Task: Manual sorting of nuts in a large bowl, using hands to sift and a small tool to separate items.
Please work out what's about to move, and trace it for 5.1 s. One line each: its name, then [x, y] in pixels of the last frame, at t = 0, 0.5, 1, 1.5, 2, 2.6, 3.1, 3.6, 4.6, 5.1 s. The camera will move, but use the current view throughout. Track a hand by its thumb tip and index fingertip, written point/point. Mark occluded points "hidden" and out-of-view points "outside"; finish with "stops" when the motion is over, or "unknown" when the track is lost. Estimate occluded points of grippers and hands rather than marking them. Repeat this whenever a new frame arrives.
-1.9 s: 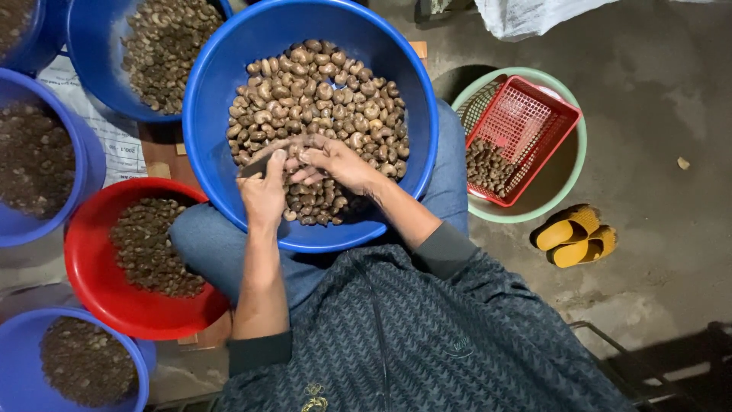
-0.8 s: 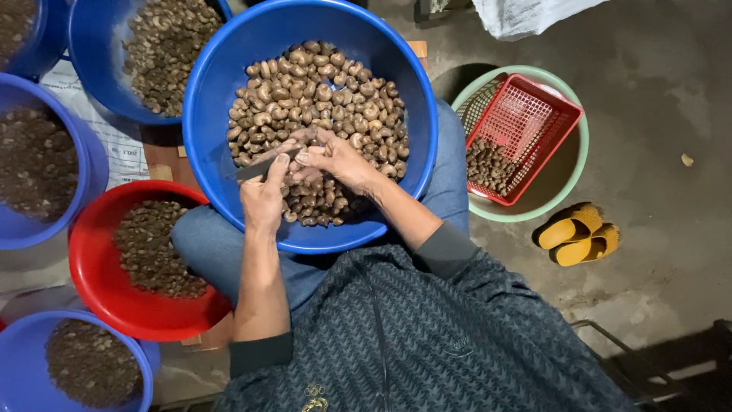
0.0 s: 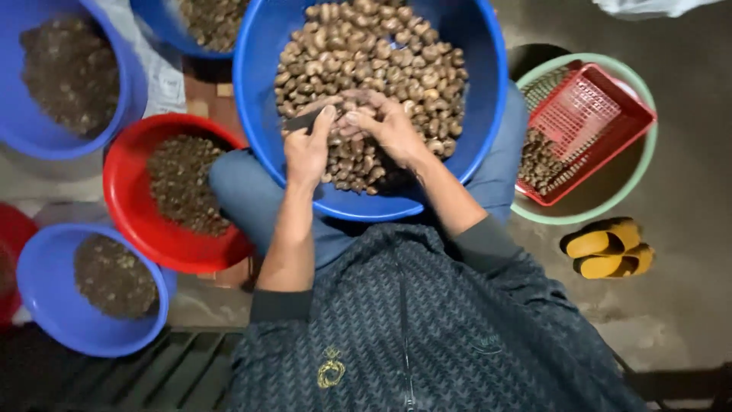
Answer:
small dark knife: [303, 120] [325, 126] [302, 121] [302, 110] [328, 127] [325, 126] [311, 123] stops
brown cashew nut: [341, 116] [357, 121] hidden hidden hidden hidden hidden hidden hidden hidden
left hand: [338, 103]/[336, 108] [350, 116]/[350, 111] [326, 115]/[330, 107] [334, 105]/[338, 110] [347, 121]/[353, 114] [351, 120]/[355, 121] [345, 107]/[346, 114] [349, 110]/[348, 109] [349, 110]/[353, 115] [357, 112]/[352, 121]
right hand: [350, 115]/[346, 93] [348, 129]/[359, 109] [524, 114]/[541, 98] [514, 103]/[530, 84] [410, 103]/[415, 82] [413, 102]/[417, 92] [355, 115]/[359, 90] [351, 127]/[359, 97] [344, 127]/[367, 107] [348, 128]/[367, 108]

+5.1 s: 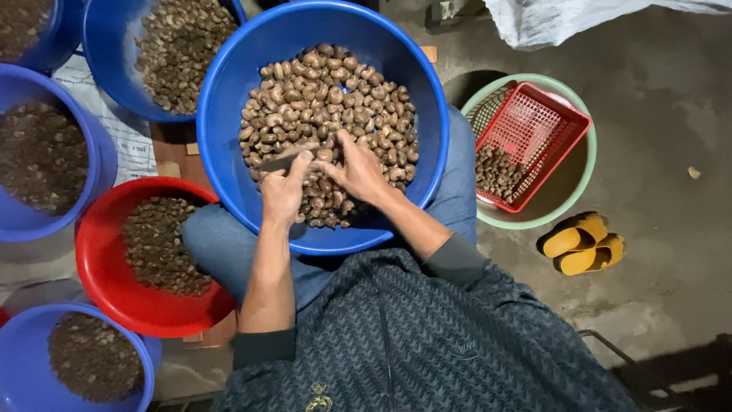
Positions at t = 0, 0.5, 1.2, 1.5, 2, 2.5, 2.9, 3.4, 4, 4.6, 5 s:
small dark knife: [278, 164] [288, 165] [281, 167] [281, 166] [285, 166] [286, 165] [283, 165] [283, 165] [269, 164] [281, 162] [294, 163]
left hand: [319, 151]/[318, 159] [318, 156]/[318, 158] [316, 147]/[317, 150] [308, 152]/[309, 152] [313, 154]/[315, 158] [315, 155]/[315, 159] [316, 153]/[316, 152] [317, 155]/[316, 151] [297, 144]/[308, 148] [301, 157]/[304, 147] [314, 155]/[319, 156]
right hand: [316, 165]/[331, 145] [320, 167]/[335, 149] [320, 159]/[329, 135] [316, 159]/[333, 139] [318, 166]/[334, 146] [319, 165]/[336, 149] [318, 167]/[336, 151] [320, 165]/[336, 152] [348, 152]/[362, 140] [533, 136]/[538, 119] [363, 150]/[370, 135]

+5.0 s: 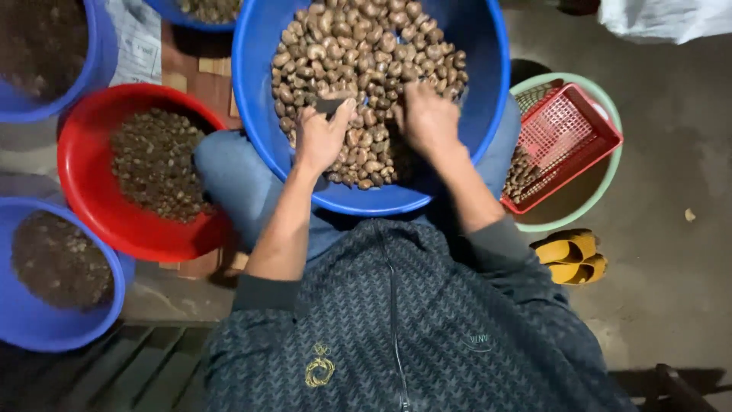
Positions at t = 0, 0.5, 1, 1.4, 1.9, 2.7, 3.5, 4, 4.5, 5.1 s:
brown cashew nut: hidden [376, 99] [361, 99] [356, 104] [359, 107] [353, 104] hidden hidden hidden hidden
left hand: [354, 101]/[357, 104] [359, 98]/[364, 106] [358, 96]/[354, 96] [359, 92]/[357, 94] [357, 96]/[357, 91] [356, 96]/[354, 93] [343, 101]/[346, 90] [347, 102]/[351, 92] [352, 98]/[355, 102] [366, 109]/[371, 102]
right hand: [399, 110]/[412, 94] [379, 103]/[388, 98] [370, 98]/[370, 77] [360, 107]/[371, 80] [354, 109]/[376, 92] [357, 115]/[375, 99] [516, 107]/[527, 97] [556, 116]/[573, 101] [418, 119]/[428, 106] [391, 101]/[382, 93]

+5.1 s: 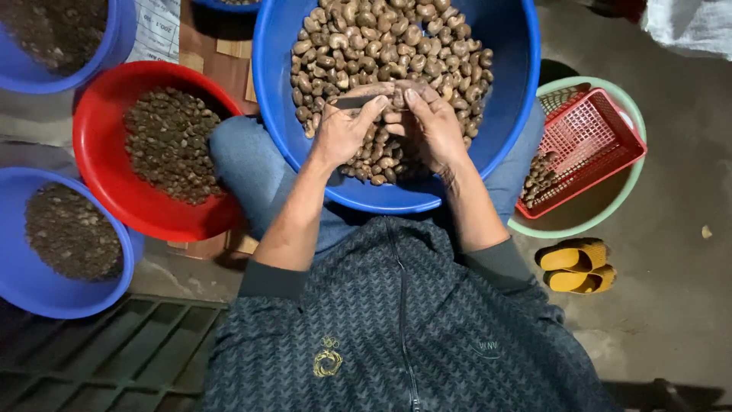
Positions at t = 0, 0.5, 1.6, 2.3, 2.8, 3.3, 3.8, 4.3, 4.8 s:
small dark knife: [352, 102] [347, 98] [346, 96] [347, 102] [353, 108] [335, 94] [339, 90] [340, 93] [346, 100]
brown cashew nut: [398, 98] [386, 103] [378, 103] [375, 108] [383, 112] hidden hidden hidden hidden
left hand: [385, 100]/[390, 93] [380, 99]/[384, 93] [380, 95]/[383, 90] [383, 105]/[387, 98] [386, 108]/[391, 104] [364, 96]/[368, 89] [365, 91]/[370, 83] [366, 96]/[371, 84] [374, 101]/[381, 87]
right hand: [410, 93]/[401, 84] [395, 108]/[400, 88] [383, 113]/[403, 103] [380, 117]/[401, 111] [382, 119]/[401, 116] [560, 120]/[568, 119] [535, 91]/[546, 77] [427, 88]/[431, 71] [393, 102]/[399, 80]

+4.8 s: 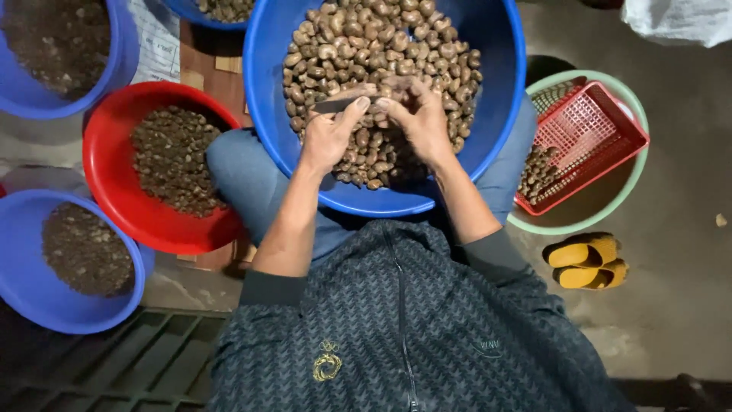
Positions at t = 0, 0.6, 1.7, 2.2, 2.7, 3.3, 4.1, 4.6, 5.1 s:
small dark knife: [336, 105] [332, 103] [323, 101] [327, 102] [329, 105] [317, 103] stops
left hand: [364, 105]/[370, 91] [361, 102]/[365, 92] [361, 94]/[361, 89] [361, 99]/[365, 95] [362, 101]/[364, 97] [348, 90]/[354, 94] [348, 95]/[352, 98] [354, 93]/[351, 96] [358, 82]/[357, 106]
right hand: [383, 106]/[388, 83] [371, 111]/[400, 90] [380, 109]/[391, 91] [555, 122]/[562, 122] [581, 114]/[599, 109] [372, 114]/[364, 94] [364, 117]/[365, 101] [363, 101]/[368, 91] [365, 101]/[362, 93]

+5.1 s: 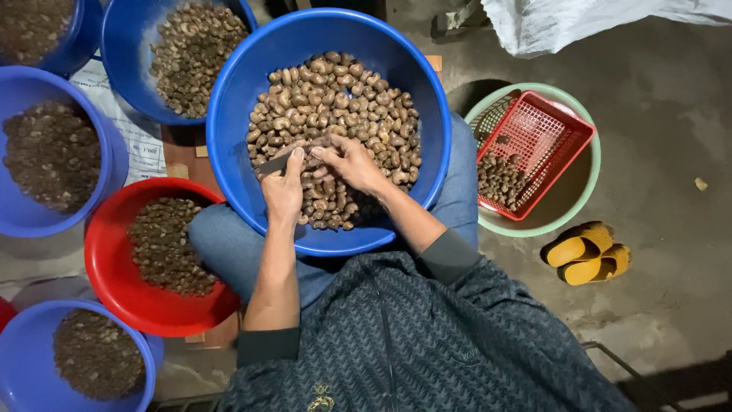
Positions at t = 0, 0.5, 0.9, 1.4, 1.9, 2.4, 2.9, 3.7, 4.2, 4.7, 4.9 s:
left hand: [301, 138]/[309, 157] [306, 140]/[309, 146] [303, 139]/[311, 146] [306, 147]/[309, 143] [307, 142]/[309, 143] [304, 146]/[306, 141] [306, 144]/[309, 142] [309, 145]/[312, 142] [298, 150]/[300, 143] [295, 150]/[299, 143] [288, 148]/[299, 147]
right hand: [318, 151]/[316, 144] [316, 152]/[316, 136] [315, 156]/[317, 139] [311, 157]/[321, 143] [314, 156]/[318, 142] [316, 154]/[311, 133] [324, 148]/[316, 138] [327, 157]/[321, 138] [504, 124]/[506, 112] [503, 119]/[511, 101] [391, 111]/[386, 94]

